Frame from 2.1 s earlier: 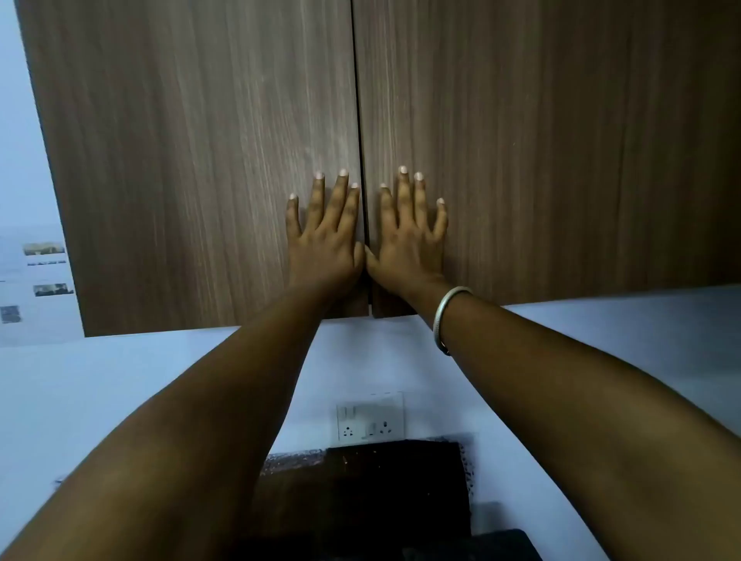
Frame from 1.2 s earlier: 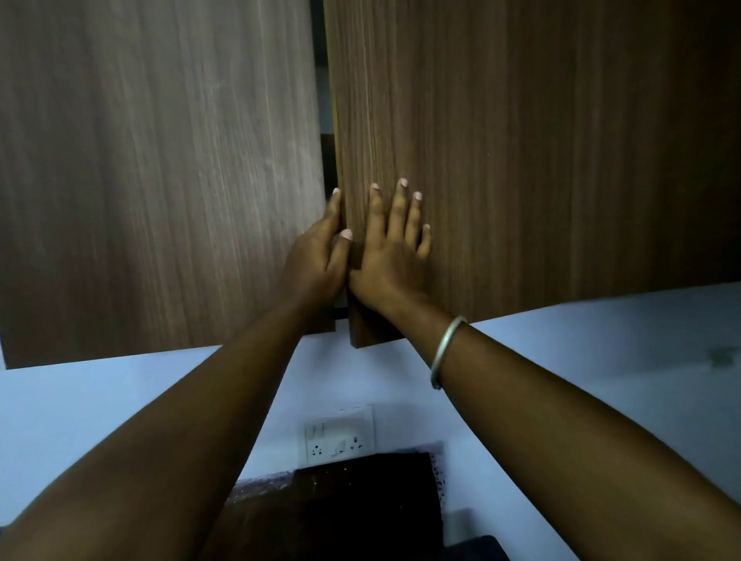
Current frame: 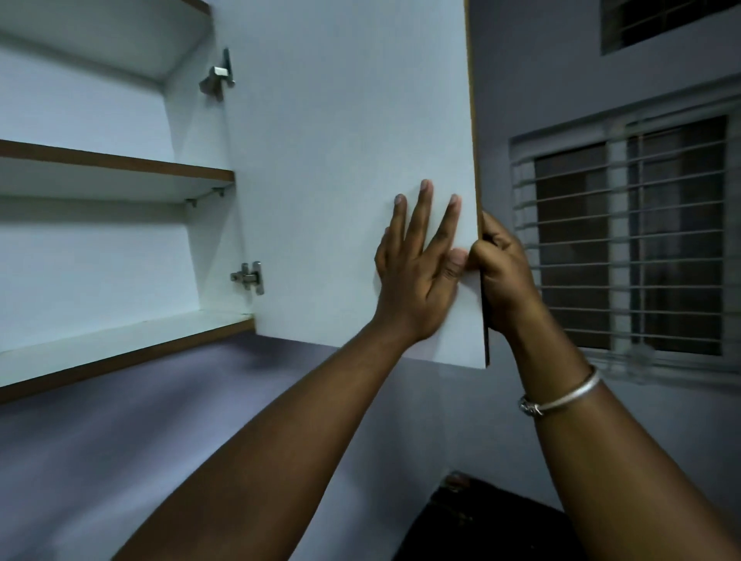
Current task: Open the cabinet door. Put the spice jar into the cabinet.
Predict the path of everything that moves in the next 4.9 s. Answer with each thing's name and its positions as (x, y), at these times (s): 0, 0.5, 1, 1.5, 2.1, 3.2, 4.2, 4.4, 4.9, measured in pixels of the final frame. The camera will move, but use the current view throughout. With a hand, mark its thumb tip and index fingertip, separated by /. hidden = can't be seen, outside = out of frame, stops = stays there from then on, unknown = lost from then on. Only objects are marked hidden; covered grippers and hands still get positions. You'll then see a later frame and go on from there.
wooden cabinet door: (353, 162) (356, 173) (325, 201) (325, 201) hidden hidden hidden hidden hidden
left hand: (458, 245)/(446, 198) (458, 246)/(455, 205) (180, 276)/(188, 231) outside outside unknown
right hand: (462, 252)/(448, 211) (470, 239)/(478, 200) (210, 271)/(200, 241) outside outside unknown

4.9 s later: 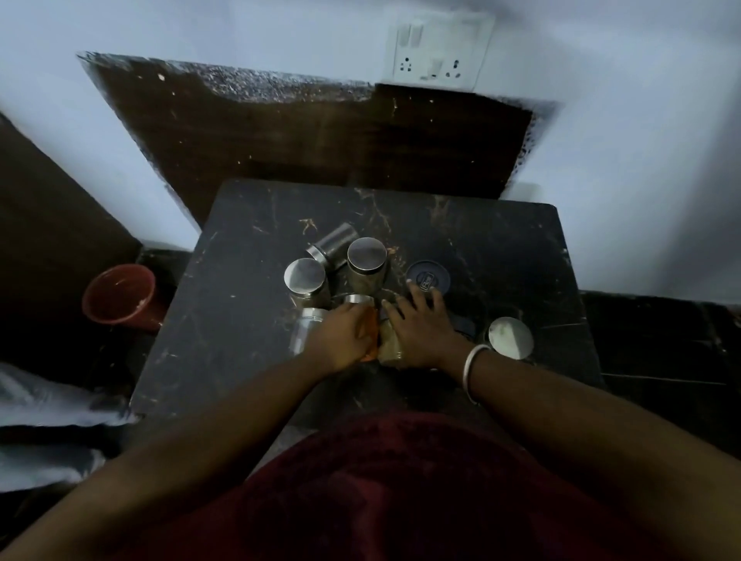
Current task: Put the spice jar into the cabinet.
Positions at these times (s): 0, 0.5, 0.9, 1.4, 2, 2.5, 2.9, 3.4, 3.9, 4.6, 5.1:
garam masala jar with grey lid: (391, 341) (382, 288) (408, 262) (432, 223) (447, 112) hidden outside outside outside hidden hidden
coriander powder jar with grey lid: (427, 281) (427, 281) (427, 281) (427, 281) (427, 281) (427, 281) (427, 281) (427, 281) (427, 281) (427, 281) (416, 291)
left hand: (367, 337)/(371, 319) (360, 247)/(401, 275) (386, 215)/(401, 215) (400, 169)/(447, 185) (402, 42)/(443, 67) unknown
right hand: (381, 364)/(386, 298) (387, 341)/(403, 241) (400, 315)/(421, 216) (425, 289)/(454, 145) (439, 219)/outside unknown

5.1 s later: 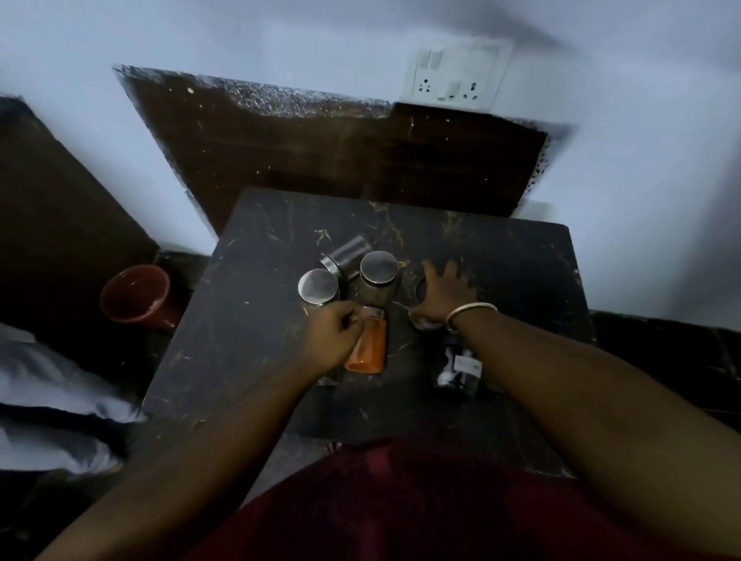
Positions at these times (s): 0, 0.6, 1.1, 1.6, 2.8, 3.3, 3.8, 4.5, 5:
coriander powder jar with grey lid: (426, 305) (432, 232) (487, 162) outside outside outside outside stops
left hand: (360, 322)/(368, 318) (410, 196)/(426, 170) (442, 103)/(474, 116) outside outside outside outside (334, 9)/(364, 3) (348, 338)/(356, 331)
right hand: (408, 313)/(427, 265) (433, 148)/(418, 190) (563, 47)/(490, 111) outside outside outside outside outside (350, 349)/(389, 326)

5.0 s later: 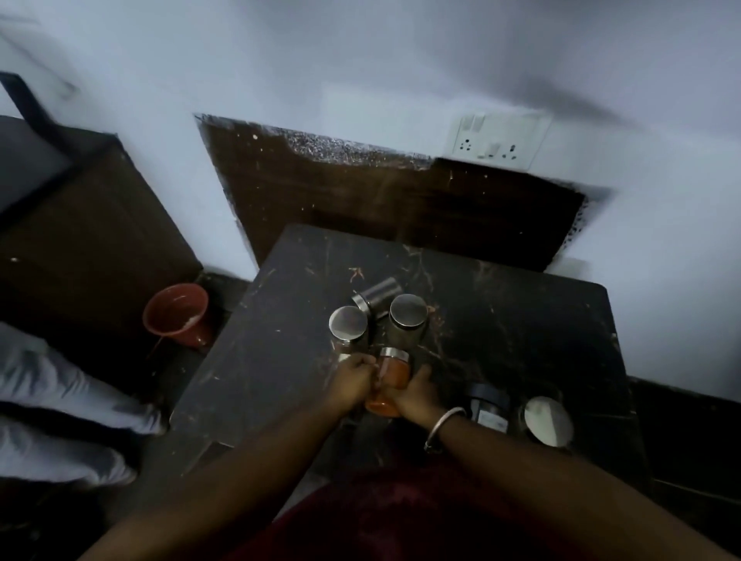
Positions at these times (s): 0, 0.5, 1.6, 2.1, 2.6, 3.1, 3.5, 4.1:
red chilli powder jar with steel lid: (389, 382) (407, 364) (486, 265) (556, 39) outside outside outside outside
left hand: (372, 378)/(381, 373) (378, 331)/(382, 336) (484, 187)/(478, 202) outside outside outside outside outside
right hand: (372, 389)/(414, 370) (417, 361)/(409, 363) (526, 262)/(480, 255) (648, 16)/(565, 41) outside outside outside outside

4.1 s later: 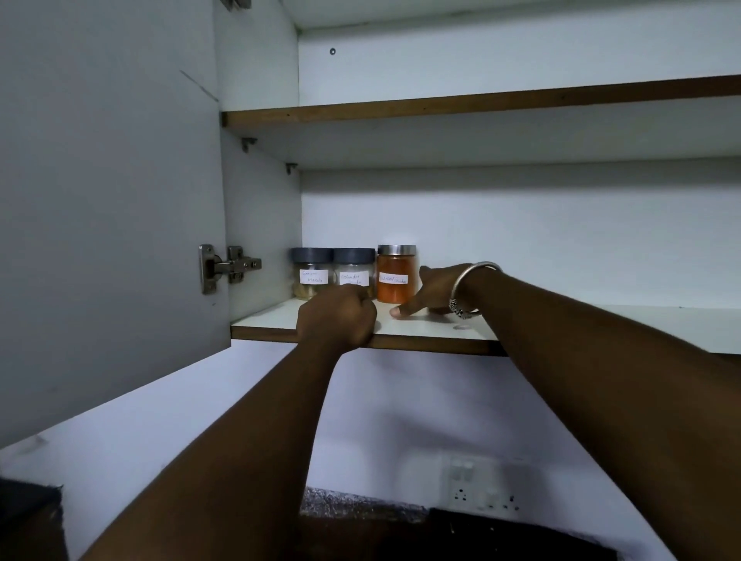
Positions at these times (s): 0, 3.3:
left hand: (364, 300)/(363, 318) (470, 177)/(492, 206)
right hand: (392, 311)/(414, 278) (538, 277)/(571, 176)

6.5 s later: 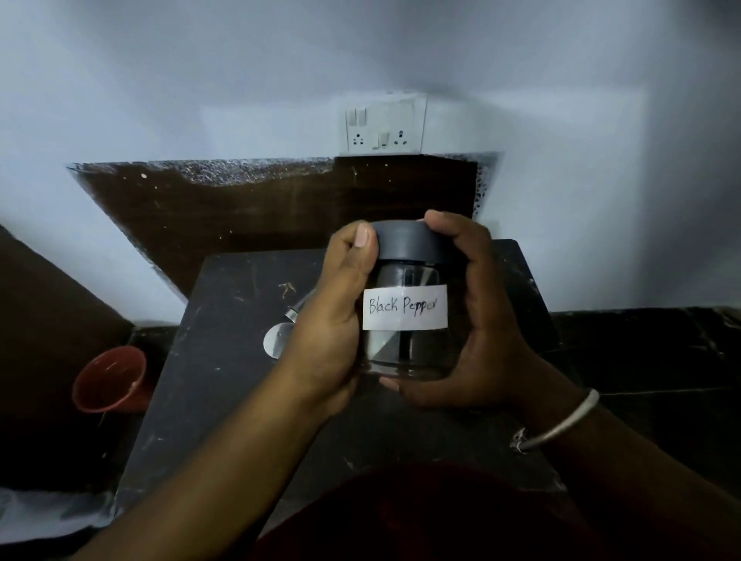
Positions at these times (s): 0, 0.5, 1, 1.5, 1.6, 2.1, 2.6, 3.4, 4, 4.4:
black pepper jar with grey lid: (408, 301) (402, 256) outside outside outside outside outside hidden hidden hidden
fennel jar with steel lid: hidden (477, 383) (477, 383) (477, 383) (477, 383) (477, 383) (477, 383) (477, 383) (441, 362) (426, 259)
left hand: (368, 231)/(389, 235) (359, 180)/(385, 190) unknown
right hand: (378, 356)/(426, 221) (373, 354)/(404, 178) unknown

